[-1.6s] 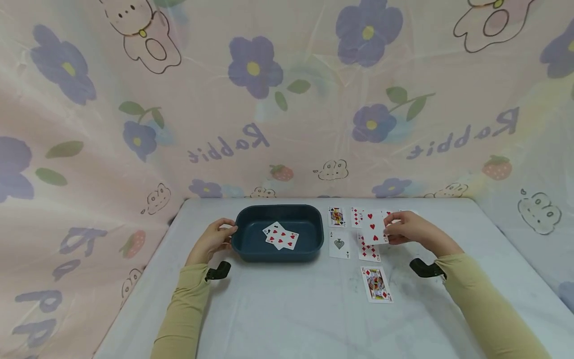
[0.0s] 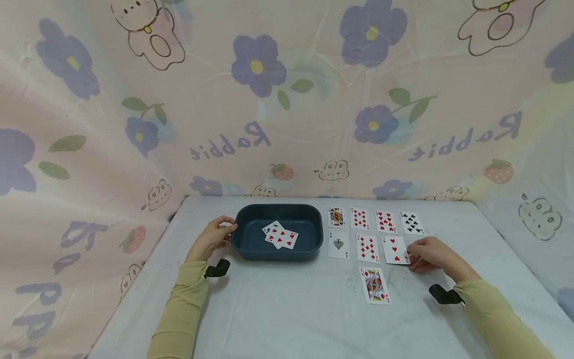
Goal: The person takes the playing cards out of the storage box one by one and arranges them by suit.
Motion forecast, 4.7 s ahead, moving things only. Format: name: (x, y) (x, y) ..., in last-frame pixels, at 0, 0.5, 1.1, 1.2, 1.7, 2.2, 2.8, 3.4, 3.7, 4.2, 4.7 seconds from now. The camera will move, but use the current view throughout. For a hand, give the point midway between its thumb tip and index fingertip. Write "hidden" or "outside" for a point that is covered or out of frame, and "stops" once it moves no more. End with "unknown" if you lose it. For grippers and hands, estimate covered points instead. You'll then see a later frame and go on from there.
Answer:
six of hearts playing card: (282, 237) (282, 237) (282, 237) (282, 237) (282, 237) (282, 237) (280, 239) (281, 242) (282, 243) (285, 241) (298, 217)
right hand: (414, 254) (414, 253) (390, 234) (378, 228) (304, 212) (288, 222) (283, 234) (286, 240) (287, 242) (288, 235) (306, 214)

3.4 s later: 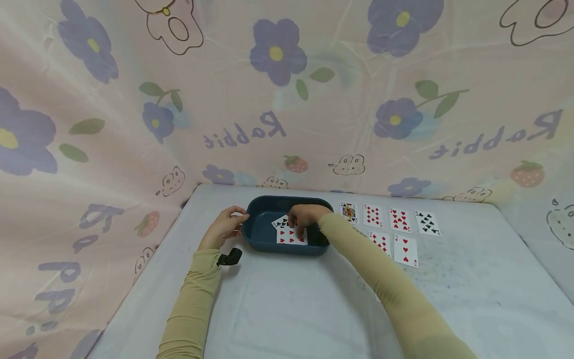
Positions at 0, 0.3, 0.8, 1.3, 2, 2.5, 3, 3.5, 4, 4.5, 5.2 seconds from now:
six of hearts playing card: (291, 235) (293, 237) (296, 235) (311, 212) (344, 223) (388, 259) (417, 281) (425, 289) (425, 291) (426, 291) (424, 295)
right hand: (297, 234) (297, 236) (299, 229) (319, 208) (355, 223) (398, 256) (428, 279) (437, 290) (437, 293) (439, 291) (395, 242)

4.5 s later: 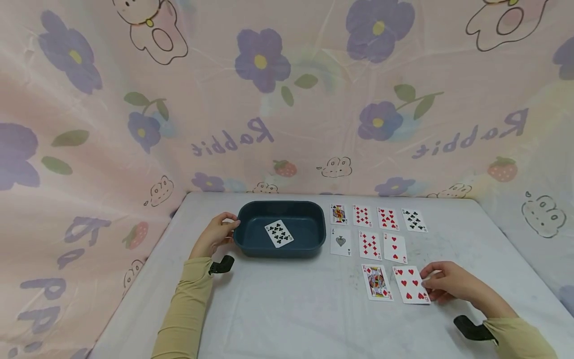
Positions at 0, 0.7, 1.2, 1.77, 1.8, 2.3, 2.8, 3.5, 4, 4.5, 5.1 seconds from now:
nine of clubs playing card: (279, 233) (279, 233) (279, 233) (279, 233) (279, 233) (278, 233) (278, 233) (284, 231) (290, 226) (308, 204) (342, 214)
right hand: (426, 285) (383, 239) (315, 215) (289, 221) (288, 222) (279, 229) (281, 231) (286, 221) (300, 215) (317, 202) (353, 219)

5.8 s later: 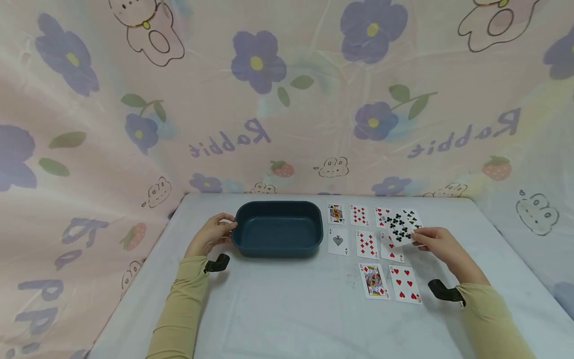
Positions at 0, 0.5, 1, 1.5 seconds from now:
nine of clubs playing card: (401, 228) (424, 245) (420, 249) (422, 250)
right hand: (415, 237) (440, 257) (440, 259) (440, 263)

